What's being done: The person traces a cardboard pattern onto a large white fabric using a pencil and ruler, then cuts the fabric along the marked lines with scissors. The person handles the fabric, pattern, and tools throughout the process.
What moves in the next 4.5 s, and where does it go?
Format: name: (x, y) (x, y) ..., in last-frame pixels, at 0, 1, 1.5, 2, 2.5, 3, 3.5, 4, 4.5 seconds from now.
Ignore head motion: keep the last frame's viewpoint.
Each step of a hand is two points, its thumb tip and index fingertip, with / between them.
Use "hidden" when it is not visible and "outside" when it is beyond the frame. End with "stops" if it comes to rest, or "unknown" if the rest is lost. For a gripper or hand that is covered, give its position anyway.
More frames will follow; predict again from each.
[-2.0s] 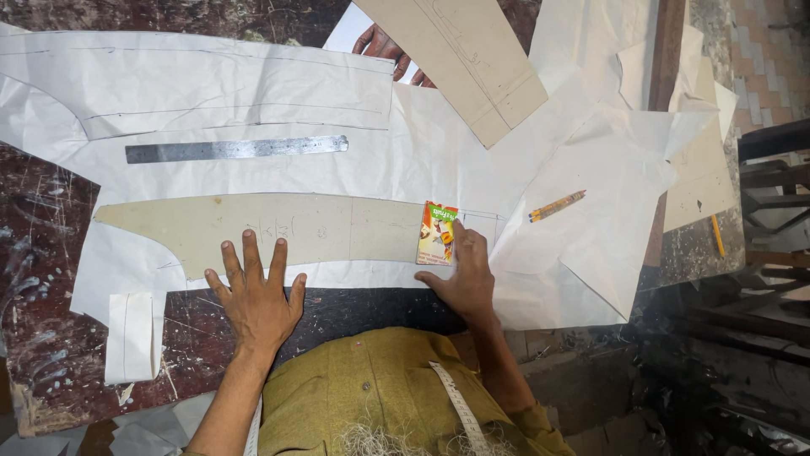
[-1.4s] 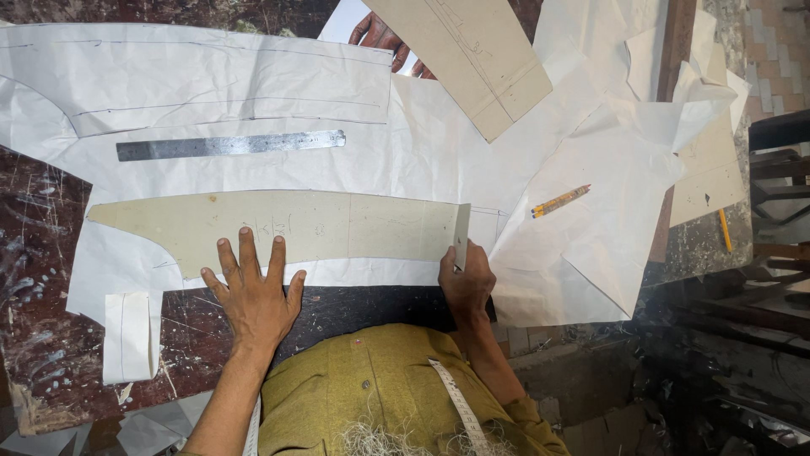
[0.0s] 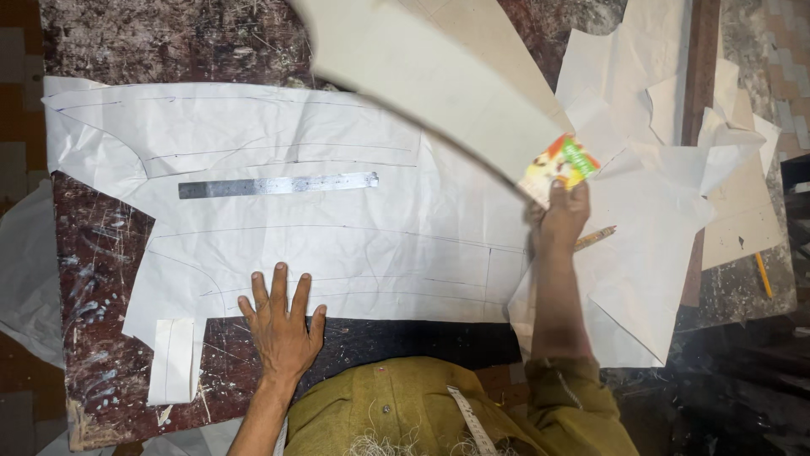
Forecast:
narrow cardboard pattern with colorful end: (430, 82) (617, 82) stops
wide cardboard sleeve pattern: (487, 38) (423, 16) (452, 55) (329, 314) (304, 322) (263, 322) (277, 322) (285, 322) (310, 319)
left hand: (322, 309)/(308, 279) (303, 294)/(290, 269) (288, 307)/(281, 288) (102, 353)/(91, 341) (195, 310)/(148, 282) (197, 295)/(150, 263) (223, 300)/(181, 274) (228, 304)/(186, 277) (249, 303)/(206, 275)
right hand: (558, 176)/(563, 162) (520, 88)/(518, 88) (534, 148)/(553, 136) (495, 290)/(500, 256) (459, 302)/(462, 278) (441, 299)/(451, 281) (501, 309)/(499, 300) (459, 310)/(469, 307) (477, 305)/(486, 286)

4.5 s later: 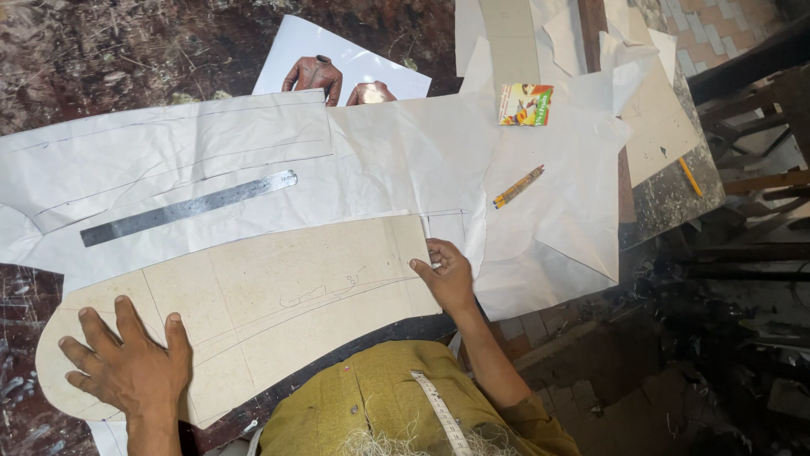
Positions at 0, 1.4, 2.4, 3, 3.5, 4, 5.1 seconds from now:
wide cardboard sleeve pattern: (240, 314) (416, 125) (483, 105) (428, 226) (416, 279) (274, 305) (193, 360)
steel ruler: (190, 209) (190, 209) (190, 209) (160, 199) (193, 171) (188, 144) (188, 144)
wide white sleeve cutout: hidden (246, 294) (177, 110) (170, 136) stops
left hand: (178, 317)/(124, 301) (227, 289)/(196, 237) (134, 45)/(118, 23) (167, 202)/(158, 191) (163, 158)/(175, 157) (196, 298)/(152, 267) (139, 338)/(73, 321)
right hand: (411, 260)/(419, 242) (534, 228)/(543, 227) (568, 192)/(581, 183) (521, 235)/(526, 222) (498, 260)/(499, 243) (417, 260)/(412, 242) (396, 291)/(409, 270)

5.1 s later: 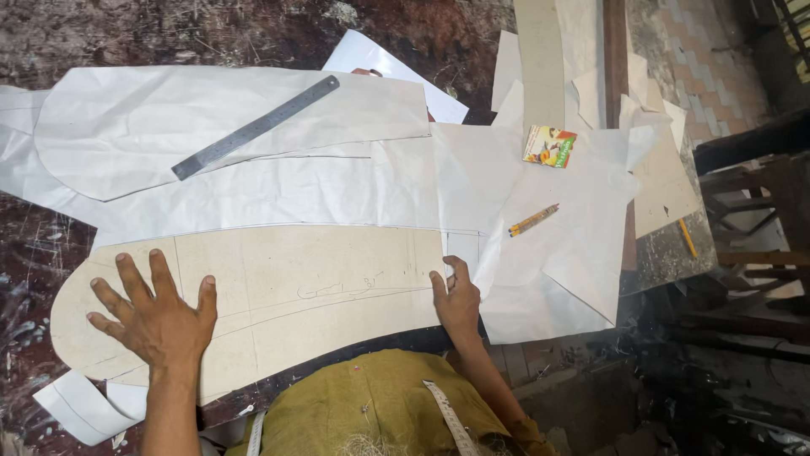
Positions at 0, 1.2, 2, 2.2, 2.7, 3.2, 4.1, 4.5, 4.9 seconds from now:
wide cardboard sleeve pattern: (253, 304) (283, 276) (274, 281) (275, 279) (287, 269) (278, 277) (278, 272) (271, 268) (271, 264)
pair of yellow pencils taped together: (533, 219) (533, 219) (533, 219) (533, 219) (533, 219) (533, 219) (458, 261) (455, 259) (461, 305)
left hand: (212, 275)/(156, 249) (236, 262)/(184, 240) (367, 261)/(362, 239) (428, 282)/(436, 247) (433, 283)/(444, 246) (428, 287)/(443, 254) (426, 283)/(441, 248) (424, 280)/(438, 244) (422, 277)/(437, 242)
right hand: (433, 276)/(446, 260) (448, 278)/(463, 283) (444, 277)/(461, 286) (442, 277)/(458, 287) (448, 273)/(464, 286) (548, 224)/(547, 208) (462, 237)/(471, 232) (457, 236)/(466, 232) (460, 277)/(468, 273)

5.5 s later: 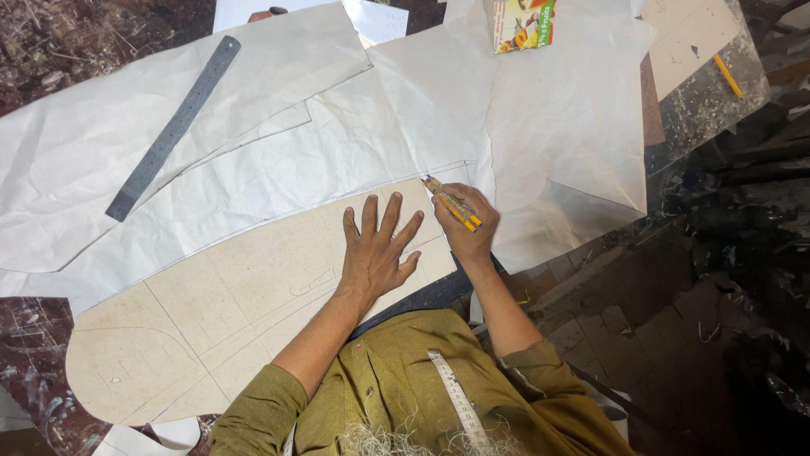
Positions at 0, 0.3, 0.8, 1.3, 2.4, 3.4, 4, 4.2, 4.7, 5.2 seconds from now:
wide cardboard sleeve pattern: (253, 301) (255, 300) (254, 301) (252, 302) (257, 304) outside (526, 6) stops
pair of yellow pencils taped together: (452, 203) (473, 252) (451, 203) (474, 257) (458, 267) (694, 79) (323, 41) (329, 19) (497, 203) (526, 272)
narrow white cutout with pencil lines: (278, 122) (278, 122) (278, 122) (278, 122) (278, 122) (278, 122) (234, 97) (233, 68) (334, 234) (359, 303)
left hand: (416, 256)/(420, 214) (413, 252)/(416, 210) (416, 255)/(420, 214) (412, 254)/(416, 212) (399, 265)/(394, 230) (249, 166)/(245, 148) (246, 91)/(237, 54) (239, 74)/(203, 38) (283, 273)/(277, 256) (317, 369)/(314, 348)
right hand: (438, 199)/(444, 189) (455, 245)/(459, 234) (437, 200)/(444, 188) (457, 251)/(462, 239) (447, 266)/(457, 245) (674, 78)/(724, 57) (278, 32)/(277, 27) (292, 12)/(279, 8) (488, 190)/(479, 192) (513, 275)/(501, 268)

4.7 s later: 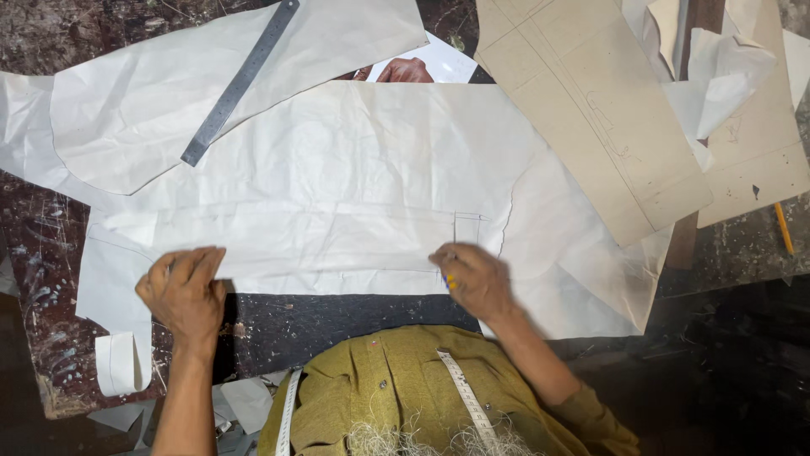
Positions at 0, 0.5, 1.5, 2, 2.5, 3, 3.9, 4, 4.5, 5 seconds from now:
pair of yellow pencils taped together: (451, 275) (458, 356) (472, 313) (444, 312) (426, 311) (390, 314) (391, 319) (395, 314) (394, 302) (387, 301)
narrow white cutout with pencil lines: (297, 243) (302, 327) (318, 371) (299, 356) (257, 362) (213, 360) (202, 344) (205, 339) (212, 328) (211, 328)
left hand: (221, 264)/(220, 248) (218, 364)/(221, 344) (189, 373)/(178, 382) (176, 333)/(135, 333) (139, 355)/(121, 373) (85, 340)/(77, 355) (114, 327)/(101, 342) (118, 323)/(104, 338) (122, 309)/(109, 326) (110, 307)/(103, 334)
right hand: (442, 260)/(430, 259) (437, 351)/(427, 339) (443, 318)/(457, 309) (421, 312)/(440, 305) (400, 312)/(418, 314) (363, 314)/(384, 319) (361, 312)/(382, 317) (365, 308)/(385, 313) (366, 293)/(385, 300) (357, 294)/(378, 302)

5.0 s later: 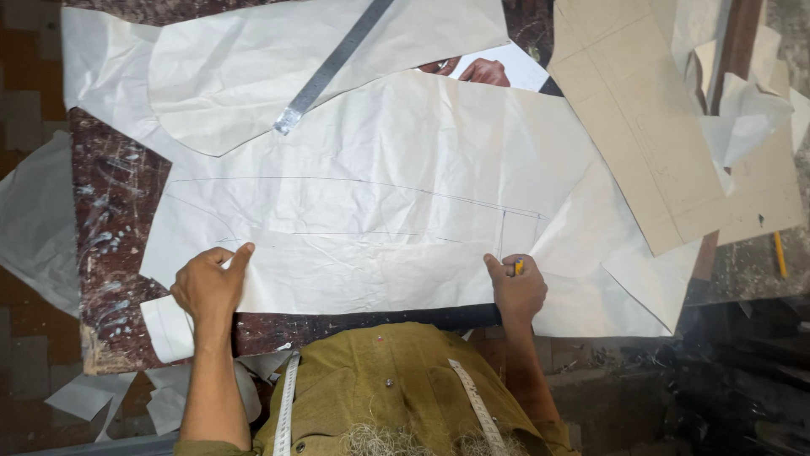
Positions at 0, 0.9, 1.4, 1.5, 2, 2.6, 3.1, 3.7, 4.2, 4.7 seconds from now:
pair of yellow pencils taped together: (518, 267) (510, 265) (508, 267) (508, 269) (505, 269) (497, 270) (492, 267) (499, 272) (493, 278) (496, 271)
narrow white cutout with pencil lines: (354, 276) (351, 271) (347, 275) (348, 276) (353, 280) (331, 279) (328, 268) (320, 277) (321, 284) (325, 278)
left hand: (256, 246)/(243, 272) (241, 245)/(222, 263) (237, 252)/(224, 270) (238, 252)/(224, 271) (252, 262)/(248, 249) (194, 265)/(184, 257) (198, 238)/(185, 255) (140, 243)/(150, 258) (182, 273)/(177, 267) (187, 275)/(177, 262)
right hand: (489, 259)/(505, 269) (481, 257)/(495, 266) (479, 259)/(493, 268) (479, 261)/(493, 270) (477, 262)/(491, 271) (468, 260)/(478, 274) (463, 257)/(473, 271) (469, 263)/(483, 275) stops

